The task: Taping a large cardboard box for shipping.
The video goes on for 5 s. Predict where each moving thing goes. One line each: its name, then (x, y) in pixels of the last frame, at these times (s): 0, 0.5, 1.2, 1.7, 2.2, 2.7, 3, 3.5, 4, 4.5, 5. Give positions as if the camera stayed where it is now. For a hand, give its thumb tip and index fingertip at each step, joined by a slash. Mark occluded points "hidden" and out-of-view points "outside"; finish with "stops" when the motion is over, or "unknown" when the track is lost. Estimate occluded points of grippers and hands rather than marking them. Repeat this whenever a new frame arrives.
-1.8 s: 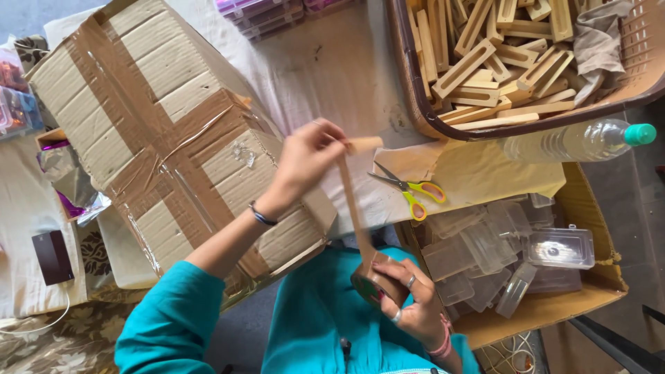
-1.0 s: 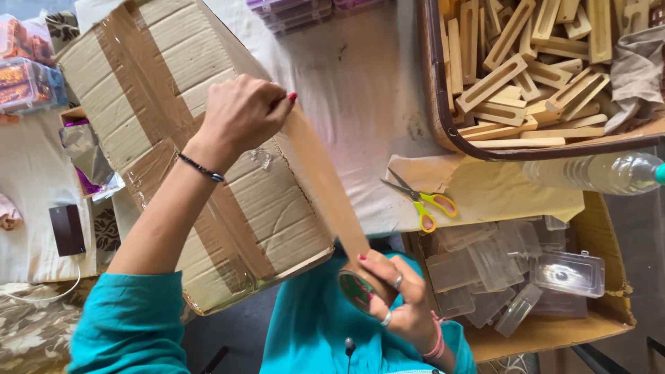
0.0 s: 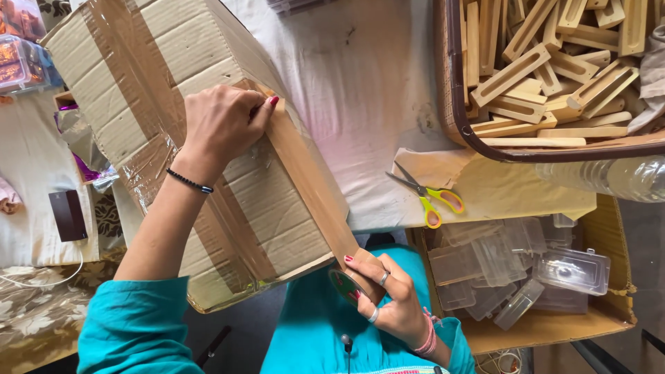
brown packing tape roll: (356, 283) (353, 286) (345, 284) (345, 285) (346, 284) (341, 283) (336, 290) (330, 291) (331, 293) (343, 283) (346, 289)
large taped cardboard box: (189, 148) (189, 148) (189, 148) (197, 139) (197, 132) (195, 133) (196, 137) (208, 140) stops
left hand: (274, 99)/(264, 106) (270, 100)/(260, 106) (270, 93)/(242, 96) (277, 107)/(285, 106) (263, 111)/(274, 81) (283, 138)/(286, 131) (283, 132)/(285, 126) (349, 195)/(315, 198) (332, 263)/(331, 265) (367, 287)/(361, 295) (368, 289)/(365, 300)
right hand: (360, 297)/(350, 261) (359, 301)/(349, 263) (350, 299)/(344, 263) (348, 300)/(344, 265) (349, 300)/(347, 264) (348, 301)/(347, 261) (347, 303)/(347, 261) (343, 307)/(344, 261) (338, 301)/(351, 259) (392, 299)/(381, 266) (444, 208)/(454, 197)

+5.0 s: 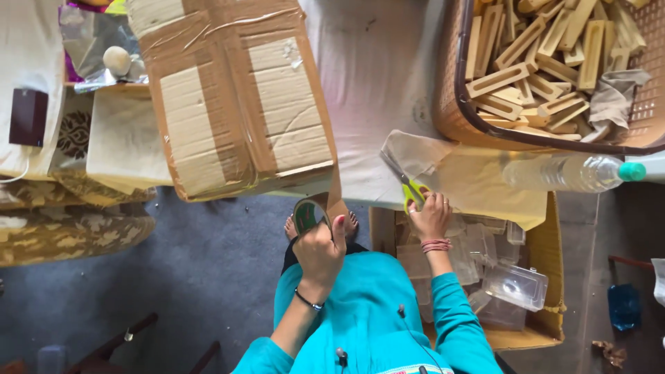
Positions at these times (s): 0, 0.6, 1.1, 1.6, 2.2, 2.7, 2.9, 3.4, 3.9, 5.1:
brown packing tape roll: (317, 216) (309, 216) (308, 213) (307, 226) (311, 204) (295, 194) (291, 195) (282, 200) (288, 201) (302, 231)
yellow-handled scissors: (407, 184) (386, 226) (356, 212) (364, 211) (406, 174) (416, 165) stops
left hand: (339, 217)/(330, 234) (327, 214)/(325, 233) (322, 214)/(318, 232) (316, 220)/(308, 219) (345, 198)/(318, 177) (317, 188)/(315, 178) (314, 185)/(311, 177) (306, 183)/(294, 196) (311, 186)/(303, 204) (324, 210)/(325, 205)
right hand: (414, 202)/(425, 194) (388, 247)/(380, 215) (364, 235)/(349, 207) (365, 229)/(361, 213) (409, 192)/(417, 182) (338, 175)/(349, 161) (325, 177)/(350, 149) (313, 180)/(347, 133) (335, 178)/(354, 140) (327, 158)/(334, 100)

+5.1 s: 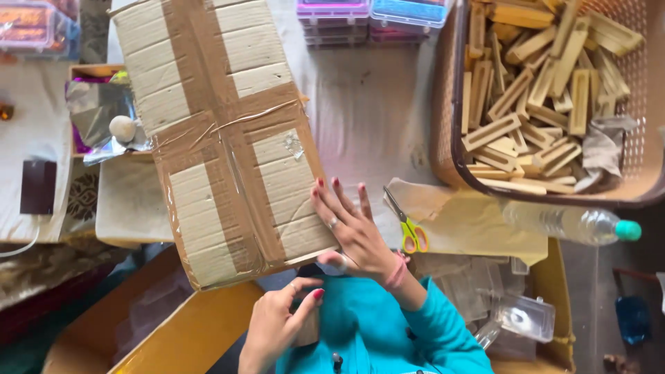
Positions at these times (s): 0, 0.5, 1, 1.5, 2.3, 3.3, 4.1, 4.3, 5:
brown packing tape roll: (298, 320) (329, 286) (323, 280) (319, 275) (314, 276) (195, 336) (257, 332) (263, 325) (285, 314)
large taped cardboard box: (220, 130) (220, 130) (220, 130) (220, 130) (220, 130) (231, 122) (234, 145) (226, 139) (217, 137)
left hand: (318, 297)/(318, 286) (332, 255)/(336, 246) (316, 243)/(328, 252) (312, 242)/(324, 253) (310, 243)/(321, 254) (127, 320)/(168, 267) (255, 330)/(249, 250) (281, 319)/(250, 247) (284, 296)/(274, 249)
right hand: (315, 256)/(316, 192) (272, 154)/(298, 91) (344, 138)/(321, 107) (347, 146)/(320, 110) (326, 90)/(311, 76) (331, 201)/(320, 177) (421, 185)/(374, 157) (392, 169)/(379, 157) (211, 233)/(177, 199)

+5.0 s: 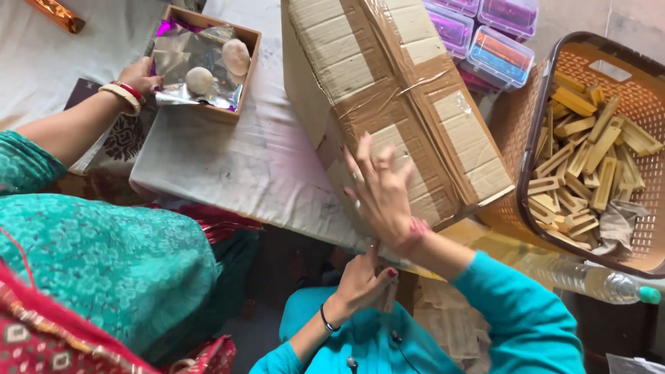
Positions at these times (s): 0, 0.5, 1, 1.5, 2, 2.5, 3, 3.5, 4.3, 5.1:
brown packing tape roll: (382, 292) (383, 290) (351, 268) (354, 259) (483, 255) (533, 226) (596, 142) (521, 152) (350, 187) (332, 174)
large taped cardboard box: (393, 104) (393, 104) (393, 104) (393, 104) (403, 110) (411, 122) (403, 110) (402, 102) (410, 73) (410, 73)
left hand: (397, 271)/(375, 228) (395, 268)/(378, 230) (350, 241)/(349, 204) (318, 235)/(342, 194) (308, 61)/(335, 50) (309, 13)/(316, 21) (257, 80)/(264, 77) (257, 85)/(258, 72) (318, 189)/(322, 155) (292, 164)/(299, 150)
right hand: (345, 189)/(344, 144) (345, 180)/(346, 139) (396, 269)/(403, 215) (389, 268)/(403, 204) (474, 243)/(464, 223) (536, 233)/(530, 198) (596, 149)/(567, 138) (532, 158)/(538, 137) (346, 193)/(370, 191) (310, 183)/(349, 190)

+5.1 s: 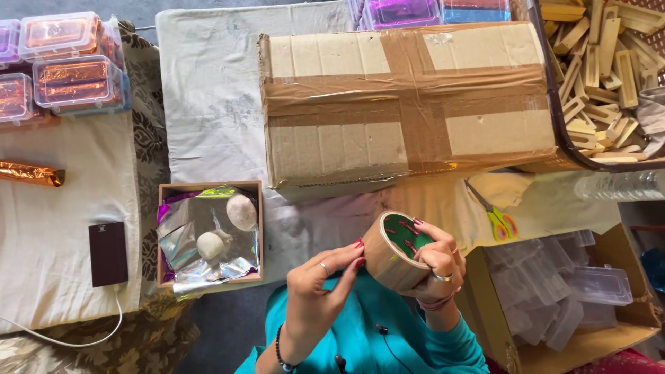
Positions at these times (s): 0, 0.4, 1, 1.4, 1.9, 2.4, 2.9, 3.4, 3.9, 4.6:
brown packing tape roll: (398, 250) (397, 254) (396, 253) (400, 254) (404, 255) (402, 255) (399, 270) (389, 302) (383, 296) (379, 283)
left hand: (356, 261)/(357, 246) (359, 259)/(360, 246) (359, 253)/(361, 243) (363, 257)/(367, 245) (367, 259)/(372, 246) (372, 255)/(371, 247) (364, 266)/(373, 241) (374, 305)/(380, 292) (367, 291)/(363, 282) (366, 270)/(370, 261)
right hand: (382, 268)/(421, 255) (390, 266)/(422, 258) (389, 269)/(418, 258) (389, 274)/(422, 261) (387, 279)/(422, 262) (389, 271)/(416, 261) (409, 282)/(407, 260) (417, 284)/(367, 272) (398, 272)/(367, 275) (388, 262)/(366, 266)

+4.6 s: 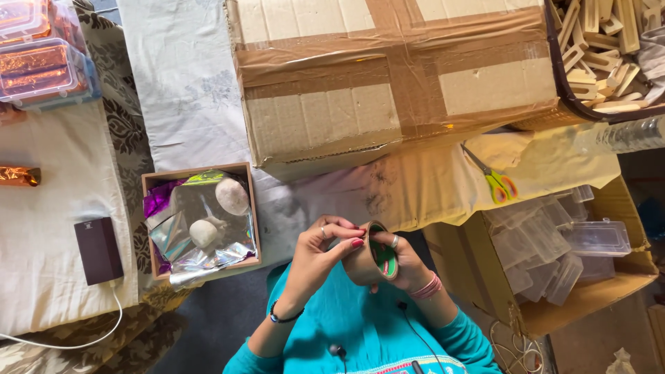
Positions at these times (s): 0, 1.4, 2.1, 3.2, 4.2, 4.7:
brown packing tape roll: (370, 253) (381, 241) (352, 236) (436, 190) (445, 200) (458, 165)
left hand: (356, 242)/(359, 232) (284, 214)/(289, 209) (249, 213)/(242, 216) (238, 219)/(228, 224) (203, 207)/(192, 216) (208, 201)/(197, 210)
right hand: (379, 232)/(356, 237) (377, 263)/(390, 232) (360, 275)/(371, 252) (417, 211)/(450, 209) (429, 209)/(461, 207) (422, 168)/(445, 177)

